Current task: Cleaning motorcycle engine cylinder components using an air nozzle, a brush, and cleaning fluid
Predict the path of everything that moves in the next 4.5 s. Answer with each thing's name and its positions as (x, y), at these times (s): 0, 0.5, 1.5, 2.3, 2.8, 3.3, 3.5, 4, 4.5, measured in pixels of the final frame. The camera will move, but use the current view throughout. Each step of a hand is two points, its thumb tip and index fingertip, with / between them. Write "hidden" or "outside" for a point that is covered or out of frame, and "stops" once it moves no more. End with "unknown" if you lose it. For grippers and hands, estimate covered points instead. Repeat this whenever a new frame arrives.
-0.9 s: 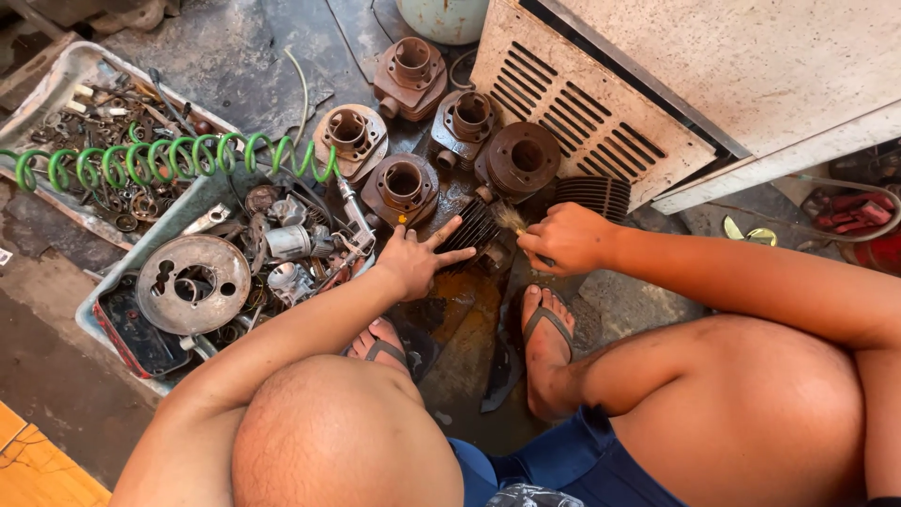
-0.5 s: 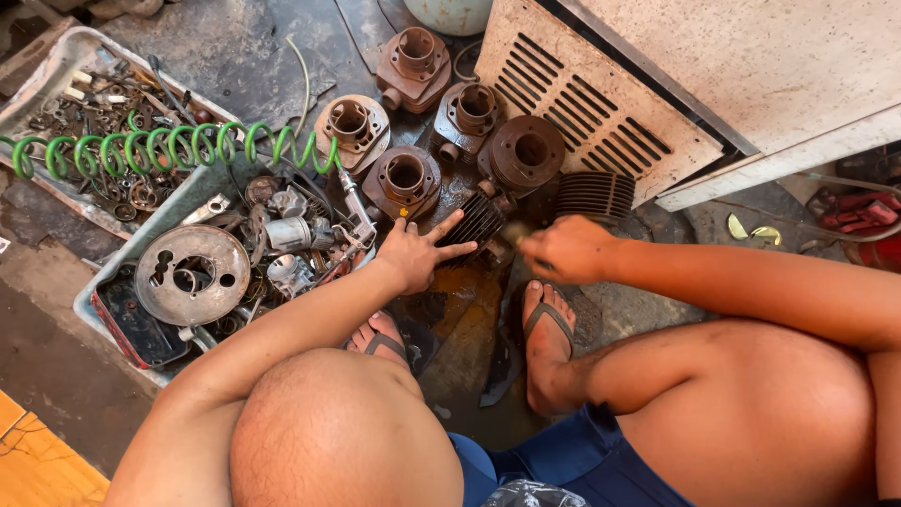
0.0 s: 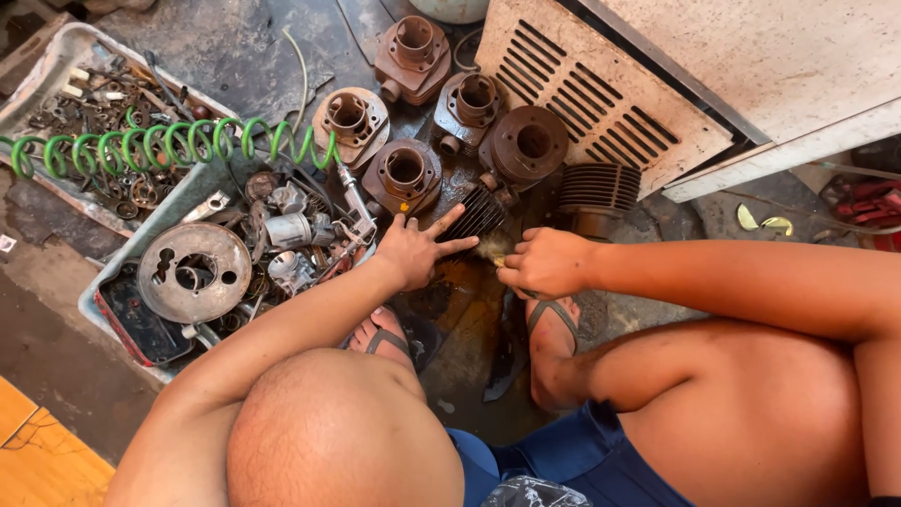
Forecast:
small yellow-handled brush: (501, 261) (510, 261) (505, 270) (541, 254) (540, 250) (511, 266) (528, 252) (519, 269) (513, 272)
clear plastic bottle with blue cap: hidden hidden hidden hidden (352, 330) (352, 330) (352, 330) (361, 327) (368, 320)
left hand: (427, 267)/(475, 238) (427, 268)/(473, 239) (427, 268)/(473, 239) (428, 266)/(471, 232) (390, 278)/(414, 254) (365, 296)/(376, 275) (350, 319)/(355, 304) (359, 335)/(366, 328) (387, 311)/(380, 317)
right hand: (511, 286)/(513, 275) (522, 286)/(524, 274) (525, 294)/(520, 285) (544, 275)/(552, 265) (550, 281)/(546, 267) (533, 289)/(527, 277) (549, 281)/(542, 268) (535, 296)/(538, 282) (535, 305)/(532, 287)

